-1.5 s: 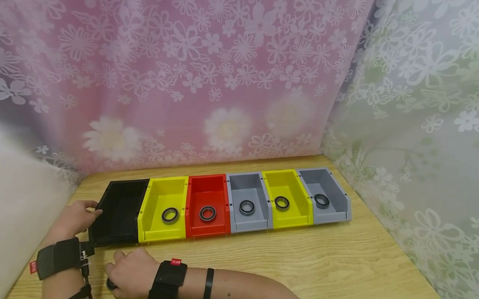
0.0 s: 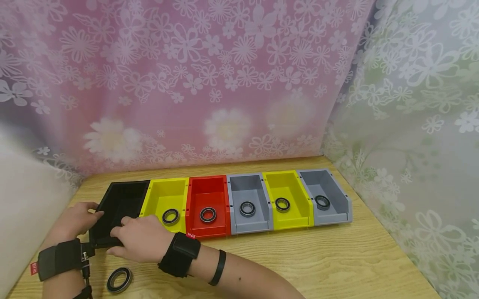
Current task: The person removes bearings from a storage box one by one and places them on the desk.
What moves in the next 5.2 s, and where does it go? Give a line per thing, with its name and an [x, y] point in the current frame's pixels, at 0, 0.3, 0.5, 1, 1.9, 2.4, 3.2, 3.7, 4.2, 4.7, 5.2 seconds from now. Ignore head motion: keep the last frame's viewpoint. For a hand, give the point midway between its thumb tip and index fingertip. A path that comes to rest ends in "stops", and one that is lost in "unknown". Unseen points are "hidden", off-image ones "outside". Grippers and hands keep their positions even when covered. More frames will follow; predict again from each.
right hand: [115, 246] [123, 223] [125, 209] [135, 193] [153, 203] [161, 219] [170, 225] [170, 223] [170, 223] [169, 222] [167, 220]

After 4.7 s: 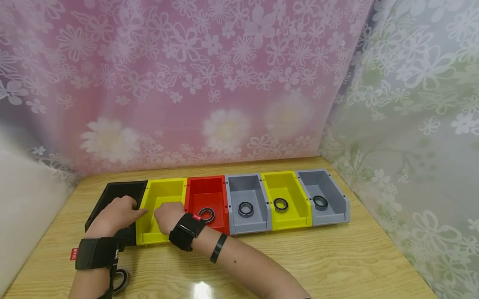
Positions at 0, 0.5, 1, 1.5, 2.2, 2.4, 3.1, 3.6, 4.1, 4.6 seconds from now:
black and silver ring bearing: hidden hidden [151, 220] [150, 245] [150, 270] [150, 275] [150, 283] stops
right hand: [167, 223] [164, 220] [156, 221] [154, 245] [153, 274] [154, 279] [153, 286] stops

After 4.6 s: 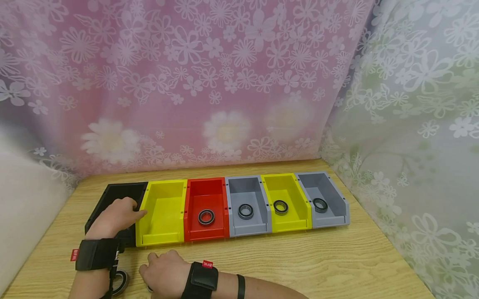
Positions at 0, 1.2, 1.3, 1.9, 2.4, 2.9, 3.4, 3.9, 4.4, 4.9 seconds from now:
black and silver ring bearing: [150, 288] [159, 280] stops
left hand: [145, 217] [145, 217] [144, 216] [167, 196] [189, 214] stops
right hand: [151, 288] [184, 204] [188, 198] [203, 187] [206, 186] [203, 190] [202, 196] [203, 205] [205, 216] [206, 219]

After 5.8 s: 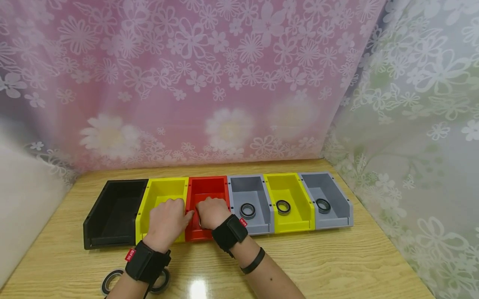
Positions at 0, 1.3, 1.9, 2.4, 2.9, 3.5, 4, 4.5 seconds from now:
black and silver ring bearing: [201, 221] [200, 211] [201, 210] [201, 254] [200, 268] [199, 275] stops
right hand: [206, 218] [202, 212] [204, 214] [204, 254] [204, 269] [203, 272] [201, 276] [200, 275]

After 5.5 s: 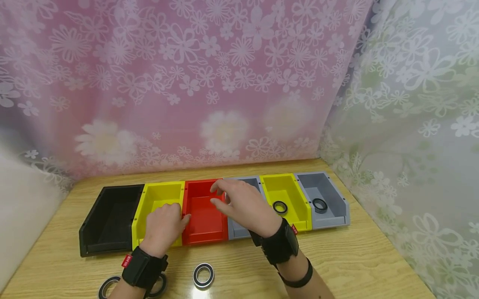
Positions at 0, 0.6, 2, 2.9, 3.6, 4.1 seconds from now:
left hand: [188, 220] [189, 222] [199, 194] [231, 216] stops
right hand: [216, 198] [236, 187] [251, 178] [248, 183] [243, 186] [239, 196]

